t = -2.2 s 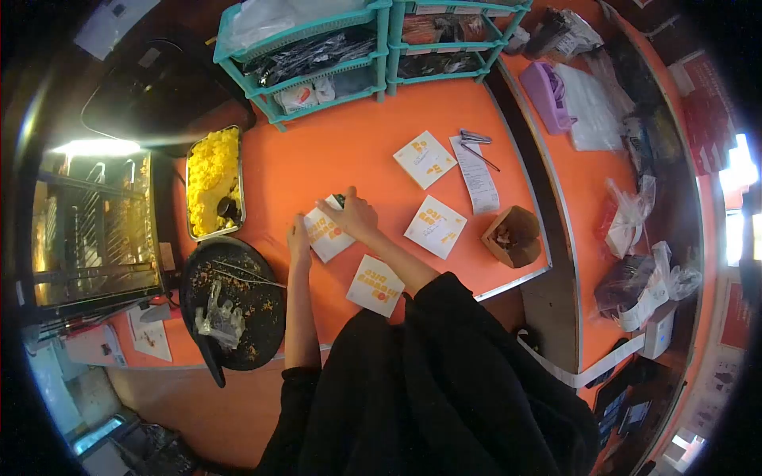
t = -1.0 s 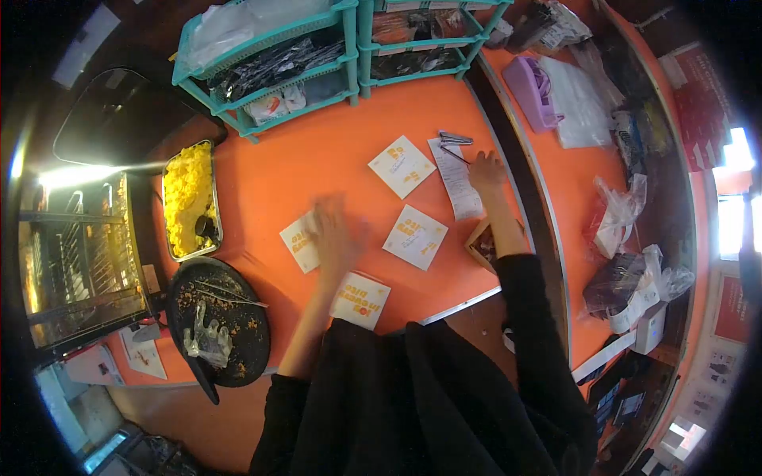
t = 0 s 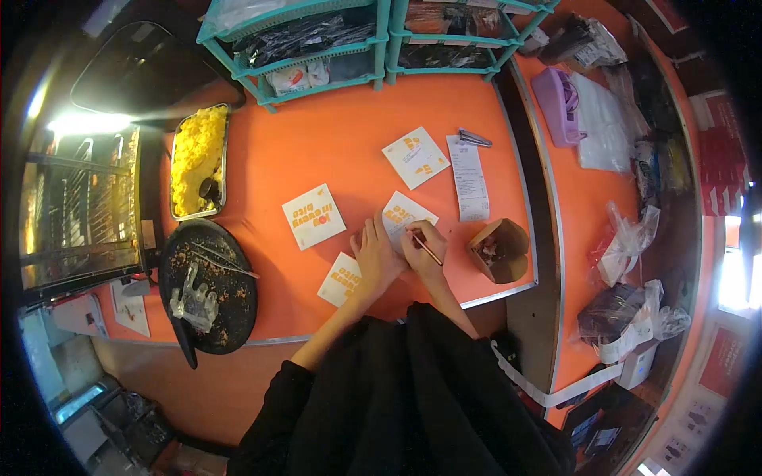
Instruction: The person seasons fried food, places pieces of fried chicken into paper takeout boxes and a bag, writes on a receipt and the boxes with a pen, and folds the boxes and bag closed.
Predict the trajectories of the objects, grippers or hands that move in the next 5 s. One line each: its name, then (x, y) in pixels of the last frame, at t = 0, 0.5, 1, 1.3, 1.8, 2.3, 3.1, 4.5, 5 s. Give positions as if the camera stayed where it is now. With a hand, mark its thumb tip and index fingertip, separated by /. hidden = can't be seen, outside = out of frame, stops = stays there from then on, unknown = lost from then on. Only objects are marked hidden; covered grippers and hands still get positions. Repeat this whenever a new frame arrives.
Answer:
white printed takeout box: (314, 217) (314, 217) (314, 217) (314, 217) (314, 217) (314, 217) (314, 217) (313, 209) (321, 192)
white printed takeout box: (342, 281) (342, 281) (342, 281) (342, 281) (342, 281) (359, 278) (357, 280) (420, 220) (420, 220)
thin dark pen: (426, 249) (426, 248) (427, 247) (429, 248) (458, 202) (433, 198) stops
left hand: (404, 247)/(377, 211) (403, 248)/(376, 211) (404, 249)/(377, 210) (404, 247)/(378, 210) (409, 259)/(381, 206) (370, 301)/(357, 253) (380, 292)/(365, 254) (353, 209)/(301, 182) (340, 206)/(325, 166)
right hand: (406, 233)/(408, 229) (408, 236)/(412, 233) (405, 241)/(408, 236) (407, 240)/(409, 236) (437, 218)/(440, 220) (506, 177)/(511, 180) (577, 143)/(577, 145) (581, 119)/(577, 118) (572, 153)/(574, 150)

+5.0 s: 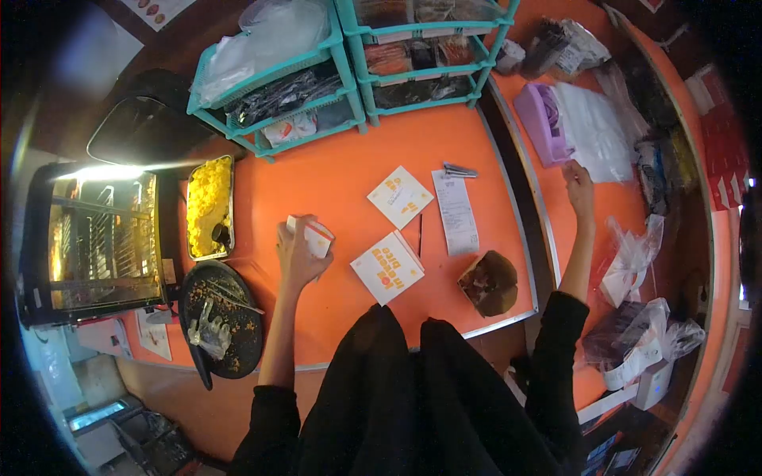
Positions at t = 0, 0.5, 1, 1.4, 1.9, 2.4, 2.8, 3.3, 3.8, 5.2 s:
white printed takeout box: (312, 237) (381, 298) (399, 273) (383, 270) stops
brown paper takeout box: (488, 283) (488, 283) (488, 283) (490, 282) (484, 298) (484, 303) (475, 307) (473, 313) (469, 314) (468, 309)
left hand: (326, 250)/(309, 216) (395, 327)/(388, 264) (420, 305)/(401, 244) (479, 273)/(469, 242) (470, 294)/(471, 284) (467, 305)/(469, 299) (458, 306)/(461, 298) (458, 343)/(471, 317) (462, 316)/(475, 296) (468, 320)/(470, 314)
right hand: (560, 171)/(562, 168) (392, 296)/(402, 288) (406, 334)/(402, 324) (502, 320)/(517, 308) (510, 326)/(513, 310) (510, 330)/(510, 317) (500, 331)/(499, 321) (467, 351)/(493, 332) (485, 331)/(500, 314) (474, 315)/(479, 317)

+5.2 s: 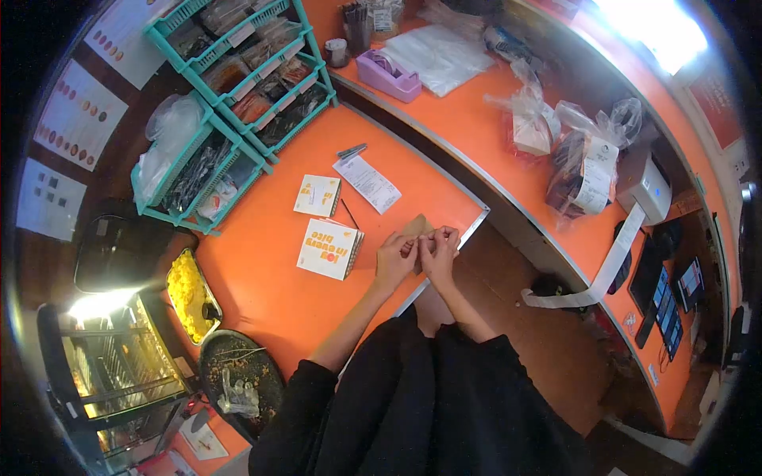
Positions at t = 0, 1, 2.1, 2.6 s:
brown paper takeout box: (418, 239) (419, 240) (422, 229) (427, 227)

